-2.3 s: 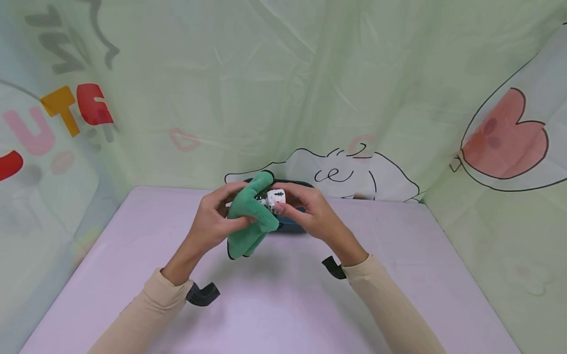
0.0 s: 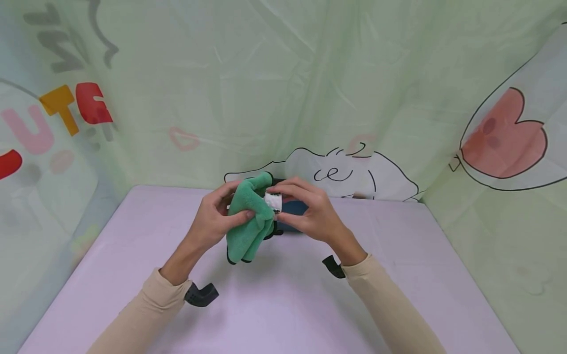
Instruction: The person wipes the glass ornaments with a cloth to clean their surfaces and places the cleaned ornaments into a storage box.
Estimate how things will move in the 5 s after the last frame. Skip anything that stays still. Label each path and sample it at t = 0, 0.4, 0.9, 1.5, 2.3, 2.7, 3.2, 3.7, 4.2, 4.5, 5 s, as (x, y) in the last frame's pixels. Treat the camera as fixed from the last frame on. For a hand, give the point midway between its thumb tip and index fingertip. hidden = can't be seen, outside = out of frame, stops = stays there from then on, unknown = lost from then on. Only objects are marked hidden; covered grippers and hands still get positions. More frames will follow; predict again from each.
green cloth with black trim: (249, 217) (251, 216) (249, 215) (249, 219) (244, 207) (244, 208) stops
small glass snow globe with white base: (269, 202) (270, 200) (269, 202) (270, 193) (275, 195) (272, 196) (268, 195) (270, 189) (271, 188) (270, 191) (272, 201)
left hand: (266, 198) (267, 201) (267, 205) (265, 199) (256, 188) (256, 188) (259, 194) stops
right hand: (284, 205) (286, 201) (286, 201) (286, 193) (284, 197) (285, 198) (281, 200) (285, 194) (286, 189) (286, 191) (290, 198)

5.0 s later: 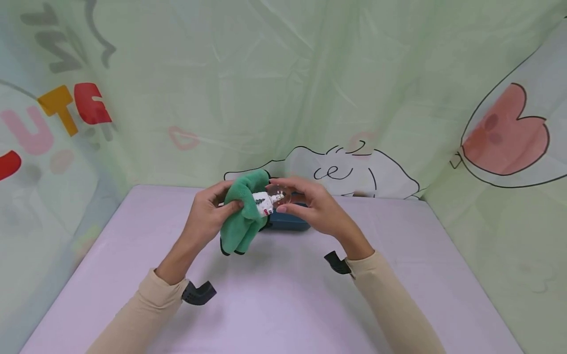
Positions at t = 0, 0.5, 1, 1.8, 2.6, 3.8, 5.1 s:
green cloth with black trim: (244, 211) (249, 217) (247, 219) (249, 222) (239, 230) (203, 242) (185, 247)
small glass snow globe with white base: (271, 200) (274, 194) (272, 194) (273, 193) (278, 193) (281, 193) (286, 199)
left hand: (258, 194) (263, 197) (263, 198) (264, 198) (259, 205) (223, 217) (205, 222)

